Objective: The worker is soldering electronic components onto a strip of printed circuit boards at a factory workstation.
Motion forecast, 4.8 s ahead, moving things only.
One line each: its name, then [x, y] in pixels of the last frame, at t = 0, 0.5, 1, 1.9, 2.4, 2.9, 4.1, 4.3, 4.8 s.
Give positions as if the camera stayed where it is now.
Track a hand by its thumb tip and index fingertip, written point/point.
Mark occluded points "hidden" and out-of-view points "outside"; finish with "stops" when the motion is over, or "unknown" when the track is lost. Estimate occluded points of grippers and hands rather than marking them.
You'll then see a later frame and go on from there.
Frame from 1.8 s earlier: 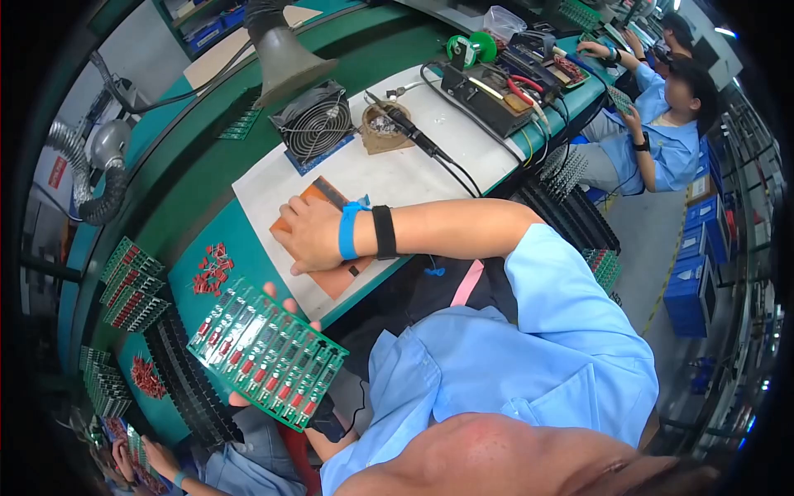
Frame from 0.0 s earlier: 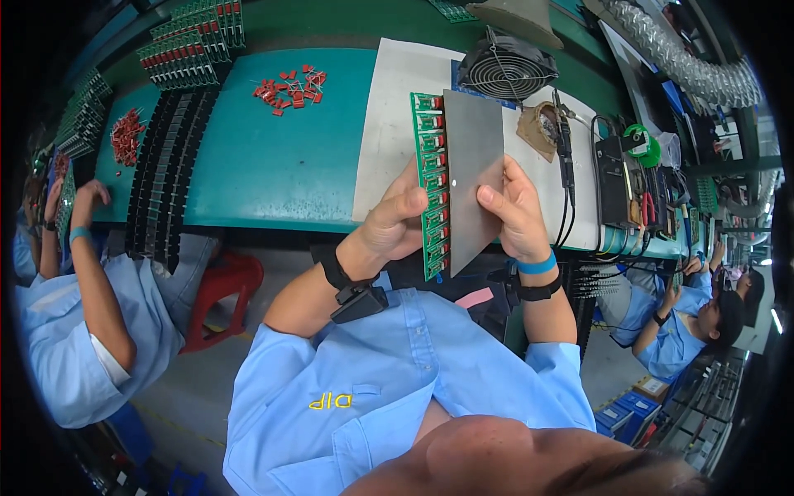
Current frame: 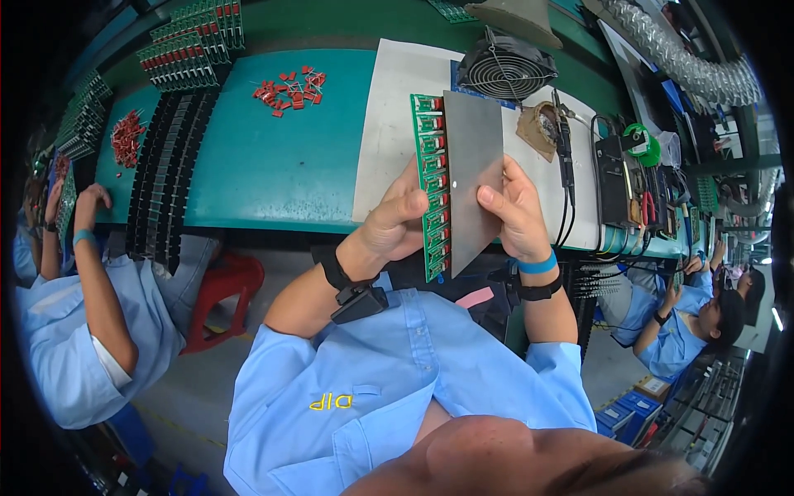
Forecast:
green circuit board panel with red capacitors: [433, 186] [449, 205] [461, 157] [478, 190] [466, 198] [454, 154] [447, 156] stops
orange and gray backing plate: [474, 180] [486, 193] [516, 173] [486, 241] [463, 249] [424, 200] [457, 213] stops
black soldering iron: [564, 146] [564, 146] [564, 146] [564, 146] [564, 146] [564, 146] [598, 227] [567, 147] [576, 222]
left hand: [415, 194]/[452, 140] [437, 252]/[461, 138] [466, 226]/[446, 165] [454, 160]/[447, 164] [449, 193]/[441, 166] [434, 174]/[437, 118] [493, 181]/[496, 159] [486, 163]/[487, 139] [476, 175]/[484, 155]
right hand: [478, 191]/[477, 151] [483, 209]/[482, 157] [504, 194]/[524, 151] [494, 224]/[508, 214] [473, 264]/[481, 233] [439, 210]/[459, 185] [594, 216]/[598, 204] [576, 174]/[579, 155] [565, 217]/[571, 200]

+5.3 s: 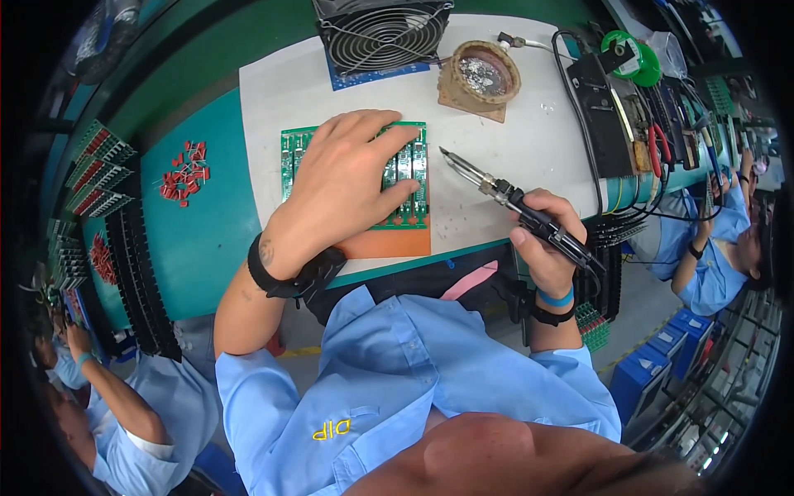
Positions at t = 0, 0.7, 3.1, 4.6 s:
black soldering iron: [521, 208] [509, 210] [512, 203] [494, 208]
right hand: [512, 231]/[524, 198] [498, 235]/[507, 203] [503, 229]/[514, 194] [484, 233]/[494, 198]

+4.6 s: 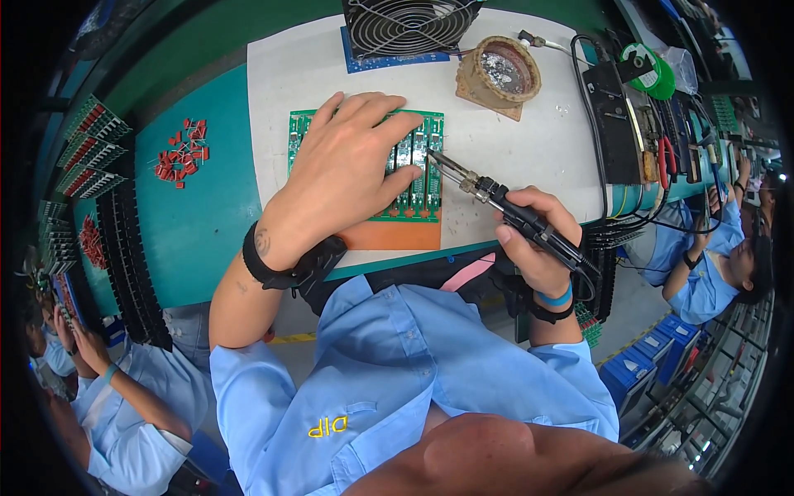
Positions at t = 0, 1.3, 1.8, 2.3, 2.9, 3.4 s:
black soldering iron: [511, 208] [503, 211] [495, 209] [527, 191] [504, 212] [498, 210]
right hand: [495, 231]/[507, 196] [488, 236]/[502, 199] [481, 231]/[495, 196] [506, 214]/[527, 179] [486, 232]/[497, 198] [487, 230]/[497, 196]

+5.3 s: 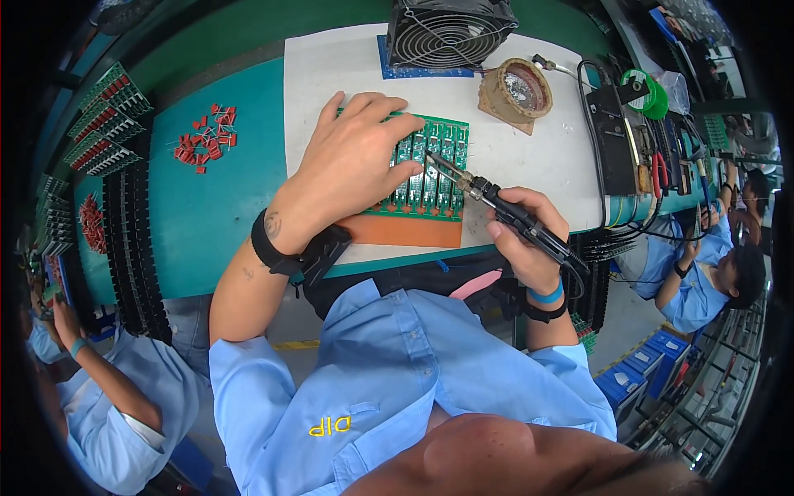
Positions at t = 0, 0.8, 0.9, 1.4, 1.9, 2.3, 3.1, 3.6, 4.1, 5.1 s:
black soldering iron: [504, 207] [502, 211] [498, 212] [497, 218] [491, 208] [491, 206] [550, 162] [492, 205] [523, 202] [490, 208]
left hand: [409, 164]/[414, 125] [400, 167]/[409, 124] [399, 168]/[408, 124] [395, 161]/[401, 120] stops
right hand: [487, 227]/[499, 192] [485, 226]/[499, 193] [485, 228]/[499, 195] [482, 238]/[495, 203] [474, 226]/[483, 193] [473, 226]/[483, 192] [526, 186]/[547, 159] [477, 228]/[488, 191] [500, 217]/[519, 182] [474, 228]/[485, 191]

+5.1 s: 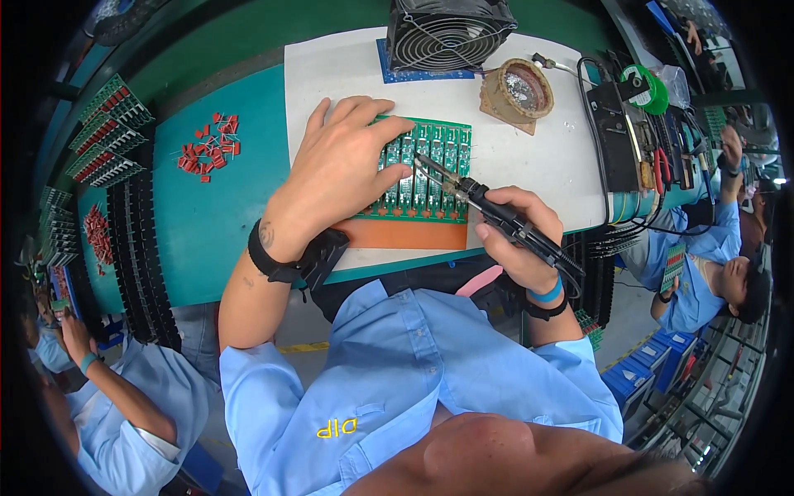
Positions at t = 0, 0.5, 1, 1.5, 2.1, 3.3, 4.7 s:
black soldering iron: [494, 210] [557, 162] [490, 215] [484, 203] [482, 203] [505, 211] [475, 199]
right hand: [478, 230]/[488, 193] [528, 181]/[550, 156] [476, 237]/[487, 201] [469, 224]/[477, 190] [468, 227]/[476, 190] [494, 226]/[512, 191] [459, 223]/[468, 185]

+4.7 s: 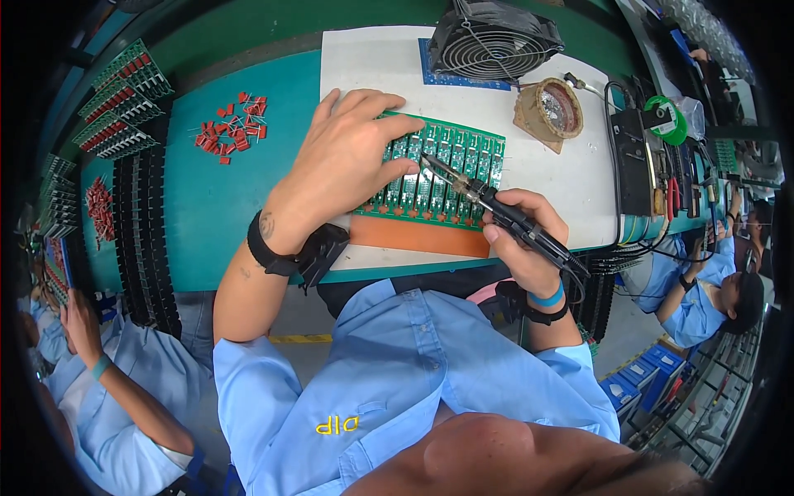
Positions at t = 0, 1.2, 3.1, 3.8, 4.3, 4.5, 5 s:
black soldering iron: [501, 210] [491, 206] [490, 208] [485, 208] [478, 202] [477, 202] [483, 205]
right hand: [484, 231]/[496, 195] [474, 228]/[484, 191] [476, 229]/[483, 194] [470, 232]/[480, 196] [462, 226]/[470, 189] [462, 227]/[470, 189] [468, 227]/[480, 191]

